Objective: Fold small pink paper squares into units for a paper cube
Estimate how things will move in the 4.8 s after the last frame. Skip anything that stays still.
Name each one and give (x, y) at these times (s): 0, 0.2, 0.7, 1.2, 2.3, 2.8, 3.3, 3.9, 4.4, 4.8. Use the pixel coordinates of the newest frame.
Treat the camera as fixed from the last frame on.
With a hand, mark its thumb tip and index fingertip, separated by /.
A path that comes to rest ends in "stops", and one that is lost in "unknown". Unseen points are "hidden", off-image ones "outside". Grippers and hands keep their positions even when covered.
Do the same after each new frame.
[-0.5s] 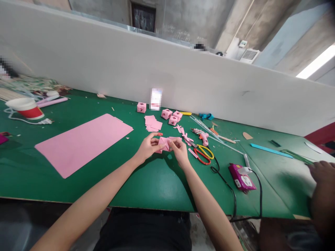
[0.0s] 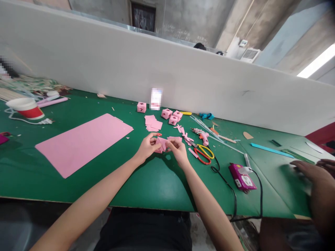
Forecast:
left hand: (162, 145)/(161, 136) (163, 146)/(161, 136) (163, 143)/(160, 135) (162, 141)/(158, 134) (163, 139)/(155, 133) (162, 138)/(155, 133) (163, 140)/(157, 134) (164, 141)/(158, 133) (167, 145)/(162, 136) (165, 144)/(160, 135)

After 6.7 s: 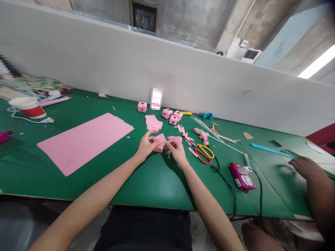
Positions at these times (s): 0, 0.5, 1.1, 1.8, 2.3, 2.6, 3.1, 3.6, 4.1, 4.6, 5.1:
left hand: (163, 141)/(158, 133) (167, 147)/(163, 136) (165, 143)/(159, 133) (164, 141)/(158, 133) (165, 143)/(160, 134) (165, 143)/(160, 135) (164, 141)/(158, 133) (163, 141)/(158, 133) (164, 142)/(159, 134) (165, 142)/(159, 135) (166, 144)/(160, 136)

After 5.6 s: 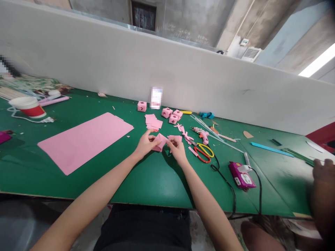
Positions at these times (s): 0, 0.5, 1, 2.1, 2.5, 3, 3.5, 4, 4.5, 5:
pink folded paper square: (176, 139) (176, 139) (175, 140) (177, 135) (165, 138) (162, 136) (157, 135) (159, 137) (163, 138) (164, 141)
left hand: (162, 140)/(156, 132) (157, 143)/(157, 136) (158, 139)/(160, 135) (160, 142)/(160, 138) (160, 136)/(156, 131) (159, 136)/(154, 130) (157, 137)/(154, 130) (160, 136)/(157, 132) (166, 142)/(161, 133) (166, 143)/(162, 134)
right hand: (167, 140)/(168, 142) (178, 139)/(180, 135) (177, 140)/(177, 136) (182, 136)/(181, 135) (163, 144)/(162, 142) (155, 150)/(159, 135) (162, 153)/(157, 138) (160, 147)/(160, 141) (166, 139)/(168, 141) (168, 139)/(166, 140)

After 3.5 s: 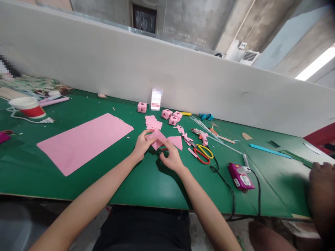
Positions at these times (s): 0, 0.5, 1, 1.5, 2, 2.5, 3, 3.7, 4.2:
pink folded paper square: (158, 136) (159, 138) (163, 139) (164, 142) (165, 142) (165, 144) (166, 144) (165, 145) (161, 138)
left hand: (158, 138)/(154, 131) (161, 137)/(157, 133) (166, 143)/(161, 134) (167, 144)/(162, 135) (167, 144)/(163, 135) (167, 145)/(162, 135) (166, 151)/(165, 138) (166, 149)/(163, 133) (165, 142)/(158, 129)
right hand: (161, 154)/(157, 139) (160, 148)/(160, 142) (166, 140)/(168, 142) (168, 140)/(166, 141) (168, 140)/(166, 142) (168, 140)/(167, 142) (170, 140)/(170, 143) (168, 141)/(168, 142) (163, 142)/(164, 144)

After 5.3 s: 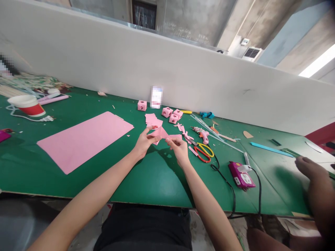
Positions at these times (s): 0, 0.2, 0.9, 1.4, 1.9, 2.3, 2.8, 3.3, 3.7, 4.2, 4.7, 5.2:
pink folded paper square: (160, 134) (159, 130) (163, 135) (164, 140) (165, 141) (166, 141) (167, 140) (169, 140) (167, 141) stops
left hand: (162, 137)/(157, 127) (159, 134)/(153, 125) (164, 137)/(157, 128) (167, 142)/(160, 129) (165, 139)/(159, 128) (164, 137)/(157, 127) (162, 135)/(155, 124) (161, 134)/(155, 125) (162, 136)/(154, 126) (160, 135)/(151, 124) (164, 140)/(157, 129) (164, 144)/(163, 133)
right hand: (167, 138)/(167, 141) (171, 137)/(172, 142) (166, 138)/(167, 144) (167, 139)/(166, 141) (168, 138)/(167, 142) (169, 137)/(169, 143) (169, 138)/(169, 142) (171, 138)/(173, 143) (168, 139)/(169, 143) (164, 142)/(166, 139) stops

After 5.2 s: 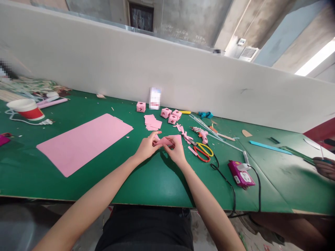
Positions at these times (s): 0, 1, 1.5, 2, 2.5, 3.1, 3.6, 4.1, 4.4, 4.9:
pink folded paper square: (165, 142) (166, 139) (165, 139) (164, 143) (170, 137) (161, 141) (163, 141) (160, 143) stops
left hand: (163, 145)/(162, 134) (164, 144)/(161, 134) (163, 143)/(160, 133) (160, 146)/(162, 132) (152, 136)/(150, 127) (161, 134)/(158, 134) (162, 136)/(157, 132) (159, 137)/(156, 132) stops
right hand: (164, 145)/(165, 138) (174, 139)/(175, 134) (170, 141)/(171, 135) (164, 145)/(165, 146) (171, 140)/(174, 142) (162, 144)/(163, 143) (169, 138)/(166, 144) (167, 139)/(165, 138) (169, 144)/(167, 132) (163, 150)/(159, 144)

